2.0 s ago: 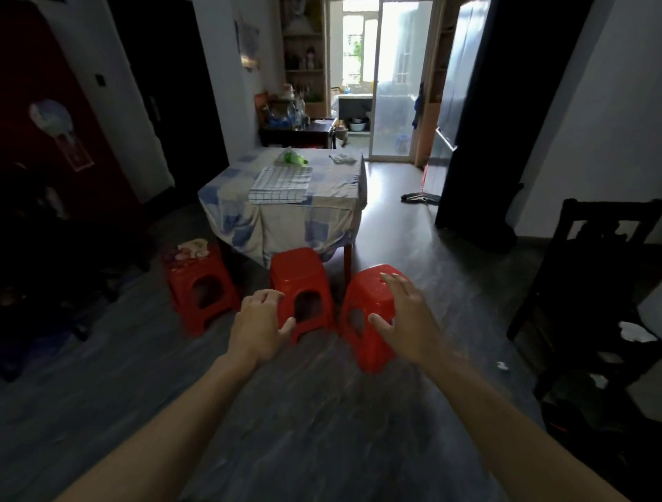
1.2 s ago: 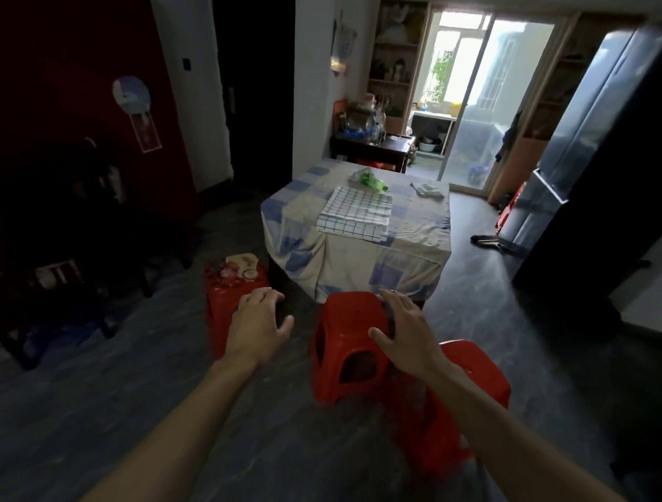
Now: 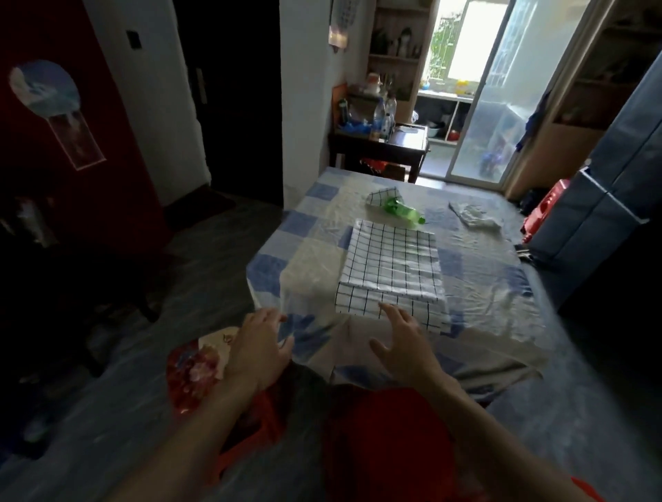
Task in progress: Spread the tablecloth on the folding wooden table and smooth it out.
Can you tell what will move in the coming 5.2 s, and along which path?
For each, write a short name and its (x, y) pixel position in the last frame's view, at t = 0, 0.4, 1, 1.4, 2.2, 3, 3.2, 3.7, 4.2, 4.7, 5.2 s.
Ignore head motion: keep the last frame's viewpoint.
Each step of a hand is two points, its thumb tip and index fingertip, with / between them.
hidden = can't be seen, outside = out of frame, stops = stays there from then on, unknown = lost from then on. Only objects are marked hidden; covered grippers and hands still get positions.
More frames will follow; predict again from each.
white tablecloth with black grid pattern: (392, 272) (392, 272) (392, 272) (393, 270) (393, 247) (430, 300) (439, 336) outside outside hidden hidden
left hand: (292, 335)/(286, 317) (319, 287)/(315, 273) (356, 268)/(356, 251) (355, 287)/(362, 275) (377, 221)/(374, 224) (454, 252)/(451, 254) (485, 290)/(479, 291) outside unknown
right hand: (368, 342)/(380, 300) (374, 300)/(388, 275) (385, 272)/(397, 254) (369, 290)/(376, 276) (397, 243)/(398, 245) (485, 286)/(482, 305) (520, 338)/(516, 359) outside unknown

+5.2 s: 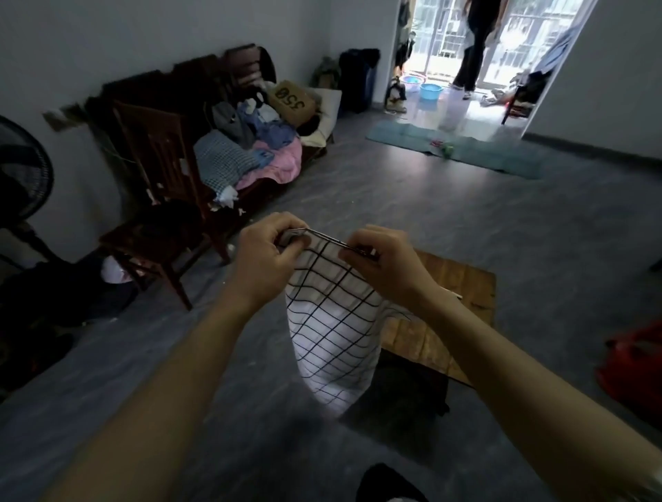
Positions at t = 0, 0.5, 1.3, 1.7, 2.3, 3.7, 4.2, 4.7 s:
white tablecloth with black grid pattern: (331, 321) (320, 257) (297, 160) (319, 139) (378, 105) (498, 110) (540, 117) (579, 143)
left hand: (308, 238)/(307, 237) (305, 186)/(306, 185) (300, 117)/(300, 117) (336, 101)/(339, 100) (394, 75)/(393, 80) (547, 91)/(542, 92) (582, 112)/(587, 106) (646, 125)/(644, 124)
right hand: (341, 250)/(349, 254) (320, 185)/(321, 195) (311, 125)/(305, 125) (337, 108)/(340, 107) (393, 82)/(394, 82) (541, 99)/(540, 102) (579, 105)/(578, 106) (627, 143)/(622, 150)

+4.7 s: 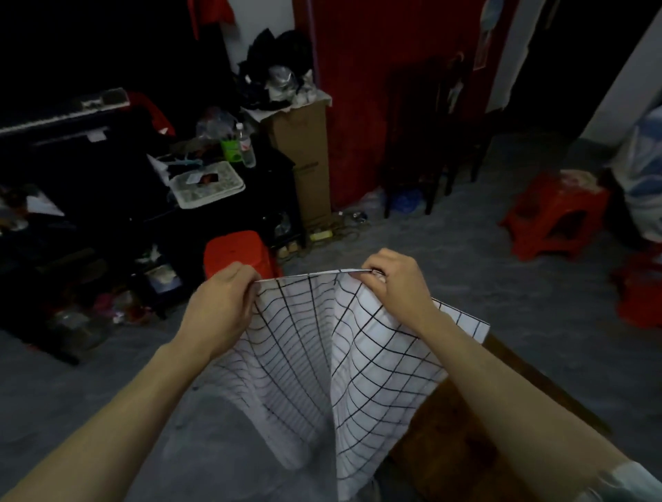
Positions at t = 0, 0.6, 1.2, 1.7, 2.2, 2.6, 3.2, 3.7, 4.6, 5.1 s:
white tablecloth with black grid pattern: (331, 362) (356, 258) (415, 181) (490, 180) (614, 241) (589, 248) (568, 212) (603, 183) (653, 279) (524, 341)
left hand: (256, 284)/(255, 287) (327, 189)/(317, 194) (404, 142)/(397, 149) (464, 144)/(459, 149) (570, 192)/(553, 196) (578, 192)/(558, 193) (578, 170)/(568, 171) (605, 143)/(591, 147) (585, 238)/(558, 239) (482, 327)/(473, 322)
right hand: (354, 273)/(365, 277) (407, 197)/(412, 204) (470, 153)/(475, 162) (556, 175)/(564, 169) outside outside (660, 221)/outside outside outside (608, 461)/(613, 452)

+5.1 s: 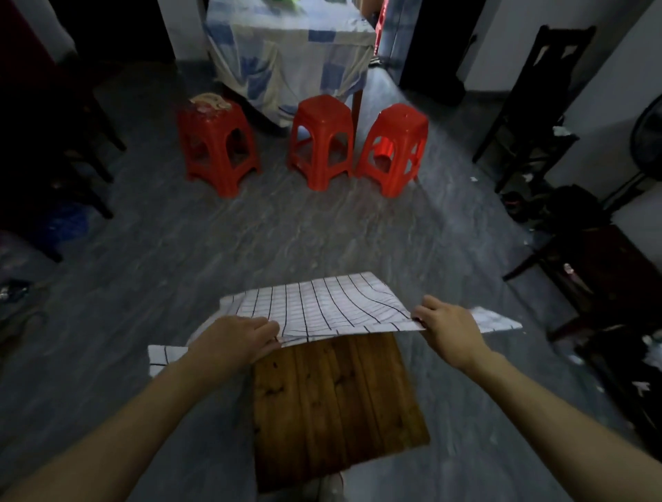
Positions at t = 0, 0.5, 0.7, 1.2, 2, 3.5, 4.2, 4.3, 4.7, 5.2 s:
white tablecloth with black grid pattern: (316, 308) (317, 387) (338, 410) (357, 424) (344, 424) (326, 369) (326, 377) (325, 378) (321, 382) (327, 377)
left hand: (281, 343)/(267, 342) (302, 475)/(283, 470) outside outside outside (301, 489)/(303, 453) (265, 500)/(268, 473) (263, 486)/(261, 469) outside/(255, 477) (325, 481)/(317, 446)
right hand: (419, 331)/(419, 325) (445, 424)/(436, 419) (461, 446)/(453, 442) (469, 495)/(454, 487) outside/(411, 499) (366, 467)/(354, 424) (318, 495)/(313, 448) (313, 498)/(309, 453) (311, 499)/(303, 456) (354, 467)/(347, 429)

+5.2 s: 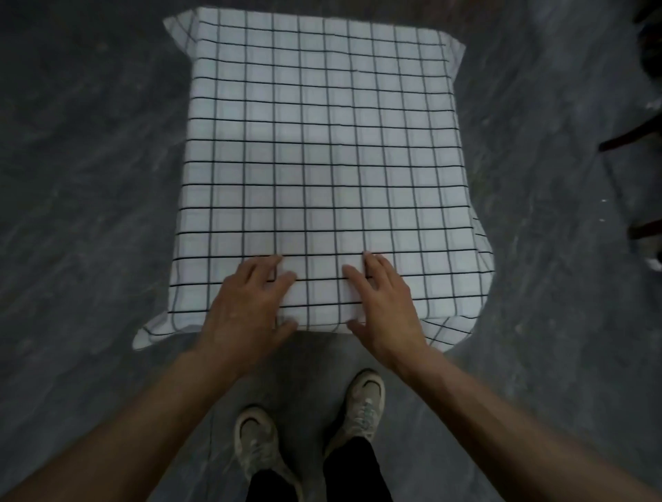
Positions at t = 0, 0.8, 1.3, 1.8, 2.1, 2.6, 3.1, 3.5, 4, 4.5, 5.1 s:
white tablecloth with black grid pattern: (325, 166) (347, 166) (357, 170) (362, 174) (358, 172) (355, 171) (354, 167) (333, 156) (330, 138) (328, 114) (327, 99)
left hand: (294, 326)/(289, 274) (431, 298)/(443, 257) (426, 302)/(440, 259) (426, 301)/(440, 259) (423, 304)/(439, 260) (417, 307)/(432, 264) (443, 283)/(446, 246) (382, 198)/(382, 159) (332, 117)/(327, 70) (308, 59)/(313, 15) (312, 58)/(301, 10)
right hand: (347, 317)/(346, 261) (473, 315)/(483, 265) (476, 315)/(482, 279) (476, 321)/(492, 287) (466, 312)/(470, 277) (464, 304)/(470, 270) (458, 266)/(469, 227) (421, 239)/(431, 191) (362, 139)/(370, 87) (334, 70)/(338, 19) (299, 65)/(300, 9)

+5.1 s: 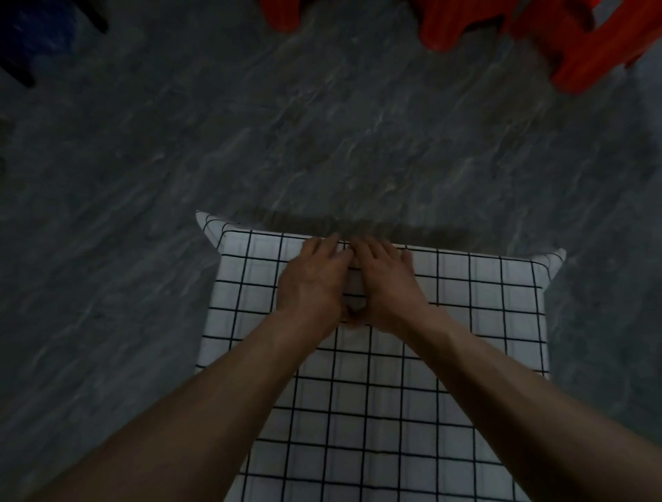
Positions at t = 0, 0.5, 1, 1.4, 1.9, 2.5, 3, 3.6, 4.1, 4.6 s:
white tablecloth with black grid pattern: (370, 383) (358, 382) (364, 378) (368, 390) (371, 381) (380, 378) (383, 392) (371, 416) (368, 488) outside
left hand: (358, 309)/(353, 241) (283, 297)/(253, 232) (281, 297)/(246, 235) (339, 304)/(340, 244) (482, 321)/(494, 262) (468, 317)/(488, 260) (477, 329)/(488, 265) (533, 437)/(552, 398) outside outside
right hand: (341, 317)/(352, 235) (343, 326)/(352, 234) (345, 326)/(354, 235) (365, 318)/(395, 244) (495, 318)/(514, 266) (505, 314)/(531, 264) (490, 345)/(506, 270) (546, 414)/(545, 393) outside outside

